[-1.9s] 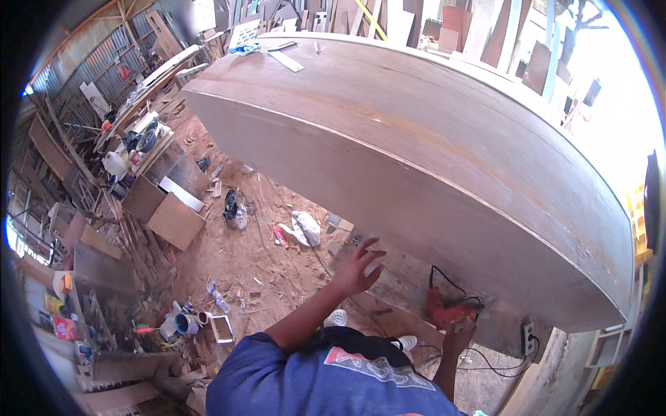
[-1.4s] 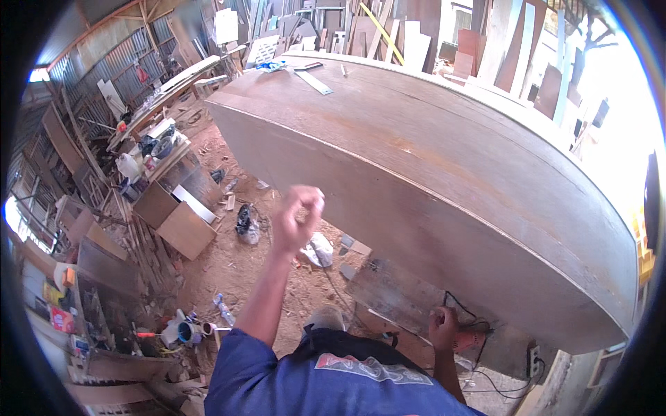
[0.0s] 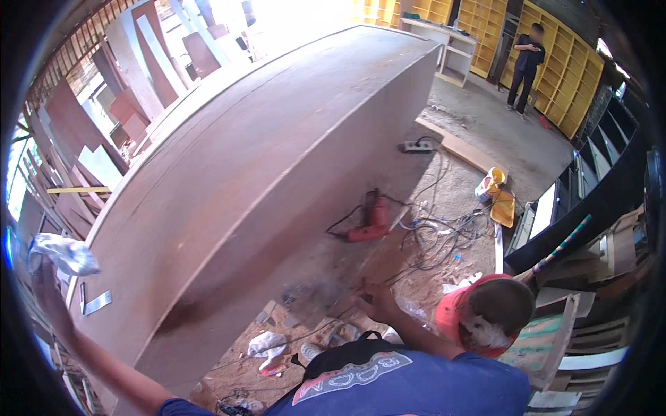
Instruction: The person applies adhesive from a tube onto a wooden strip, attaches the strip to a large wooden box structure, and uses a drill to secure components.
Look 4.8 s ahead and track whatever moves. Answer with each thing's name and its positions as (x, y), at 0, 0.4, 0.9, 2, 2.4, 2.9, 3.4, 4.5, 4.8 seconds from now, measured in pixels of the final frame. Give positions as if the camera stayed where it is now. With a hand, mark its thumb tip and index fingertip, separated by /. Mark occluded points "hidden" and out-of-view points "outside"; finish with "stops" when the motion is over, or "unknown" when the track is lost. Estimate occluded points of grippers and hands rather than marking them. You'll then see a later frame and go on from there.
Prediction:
blue and white adhesive pouch: (65, 254) (433, 246) (496, 211) (513, 133) (491, 107) (451, 75) (425, 64) (408, 57) (408, 51)
left hand: (47, 263)/(45, 251) (424, 243)/(423, 240) (484, 200)/(480, 200) (474, 100)/(473, 106) (456, 58)/(455, 59) (431, 44)/(426, 42) (427, 41)/(421, 40) (430, 47)/(422, 44) (431, 48)/(424, 49)
right hand: (354, 301)/(357, 296) (442, 269)/(440, 241) (489, 210)/(491, 206) (516, 129)/(511, 128) (491, 99)/(487, 102) (449, 71)/(446, 74) (421, 62)/(419, 66) (408, 59)/(402, 62) (412, 55)/(404, 57)

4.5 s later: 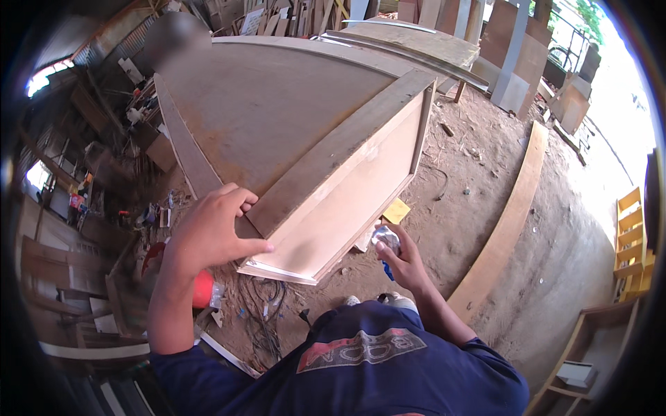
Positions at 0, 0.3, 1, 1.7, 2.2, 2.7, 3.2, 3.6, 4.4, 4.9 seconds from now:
blue and white adhesive pouch: (386, 243) (380, 234) (285, 220) (277, 196) (291, 163) (360, 231) (336, 238) (308, 244) (279, 219) (250, 210)
left hand: (271, 248)/(251, 205) (258, 243)/(247, 212) (246, 252)/(251, 210) (238, 254)/(244, 201) (249, 238)/(246, 199) (237, 281)/(245, 209) (270, 237)/(250, 202) (265, 238)/(255, 202) (243, 216)/(242, 207) (246, 213)/(246, 208)
right hand: (378, 244)/(378, 231) (366, 244)/(367, 226) (297, 228)/(265, 201) (290, 226)/(257, 191) (280, 205)/(275, 169) (344, 242)/(356, 210) (332, 249)/(330, 216) (303, 249)/(304, 222) (276, 224)/(268, 204) (258, 222)/(249, 217)

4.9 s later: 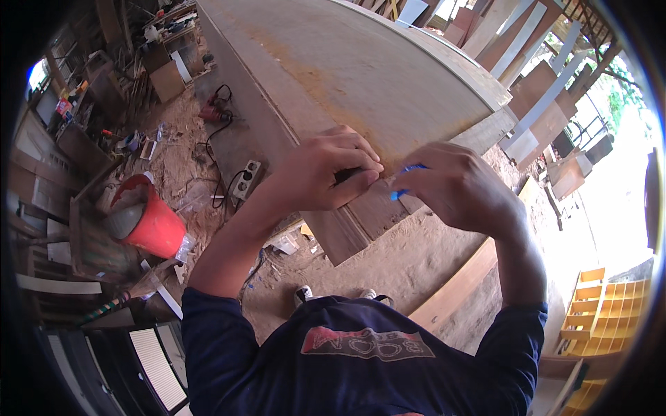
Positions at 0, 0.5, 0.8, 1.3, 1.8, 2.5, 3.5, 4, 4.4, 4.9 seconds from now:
blue and white adhesive pouch: (407, 178) (395, 187) (397, 194) (400, 199) (442, 100) (405, 109) stops
left hand: (372, 177)/(376, 171) (370, 172)/(371, 171) (369, 172)/(372, 170) (368, 168)/(372, 167) (352, 166)/(365, 157) (353, 167)/(354, 147) (352, 166)/(356, 147) stops
right hand: (407, 194)/(399, 185) (402, 191)/(397, 180) (407, 197)/(404, 189) (411, 201)/(409, 194) (431, 99)/(421, 84) (431, 217)/(394, 205) (419, 216)/(382, 183) (447, 243)/(408, 221) (432, 257)/(416, 216) (376, 237)/(434, 203)

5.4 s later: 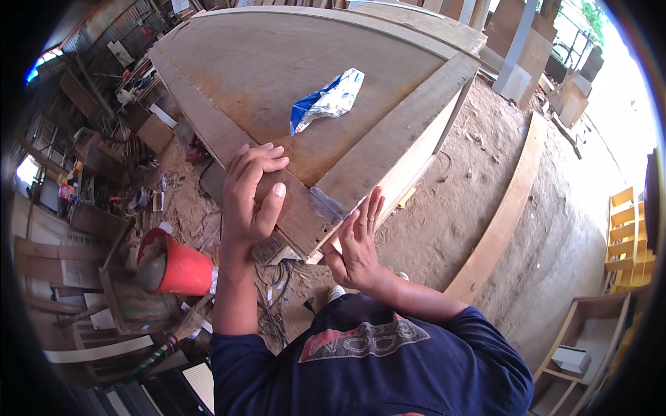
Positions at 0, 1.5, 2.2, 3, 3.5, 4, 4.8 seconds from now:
left hand: (279, 188)/(281, 162) (278, 188)/(281, 164) (282, 186)/(283, 164) (282, 186)/(284, 164) (278, 189)/(281, 164) (286, 194)/(296, 159) (262, 143)/(243, 101)
right hand: (323, 244)/(354, 206) (349, 253)/(348, 209) (382, 237)/(338, 211) (384, 235)/(347, 222) (374, 209)/(367, 191) (373, 193)/(367, 160) (324, 144)/(314, 94)

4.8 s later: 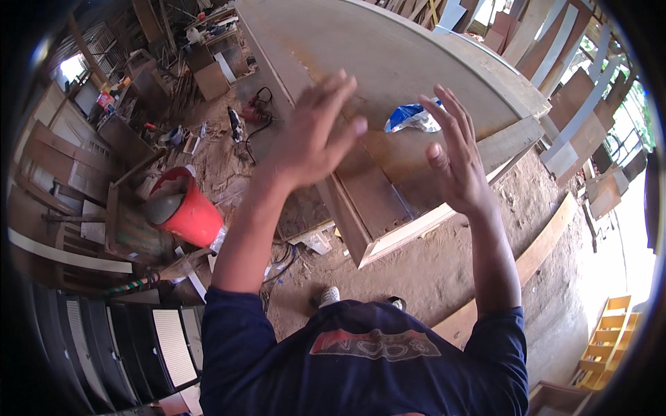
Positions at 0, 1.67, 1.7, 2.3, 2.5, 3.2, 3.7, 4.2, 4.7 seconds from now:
left hand: (359, 124)/(351, 80) (328, 80)/(309, 62) (327, 80)/(309, 62) (376, 194)/(390, 176) (371, 195)/(385, 178) (368, 209)/(385, 194) (350, 213)/(364, 200) (346, 236)/(356, 200) (334, 228)/(343, 200)
right hand: (422, 149)/(422, 103) (448, 153)/(453, 140) (446, 152)/(451, 139) (446, 163)/(440, 144) (441, 167)/(440, 151) (451, 165)/(442, 152) (452, 163)/(443, 149) (432, 162)/(436, 153) (423, 166)/(432, 158)

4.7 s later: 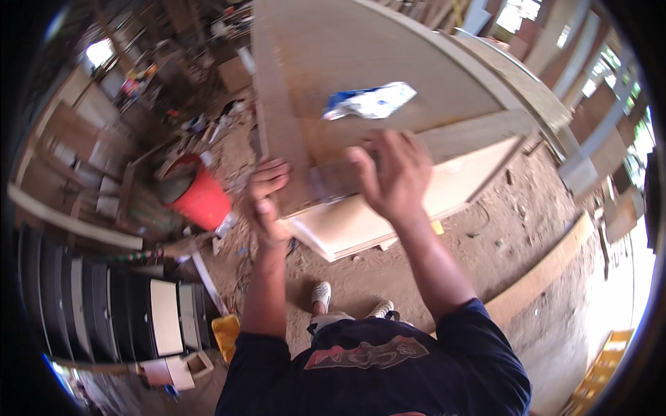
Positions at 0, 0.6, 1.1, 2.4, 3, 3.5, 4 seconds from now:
left hand: (262, 203)/(282, 181) (255, 201)/(270, 179) (249, 205)/(266, 182) (231, 287)/(231, 284) (202, 239)/(202, 237) (194, 166)/(195, 166) (213, 122)/(216, 122)
right hand: (350, 149)/(368, 143) (396, 196)/(414, 154) (471, 142)/(485, 119) (254, 239)/(257, 229) (235, 166)/(239, 165) (230, 124)/(237, 120) (231, 104)/(237, 102)

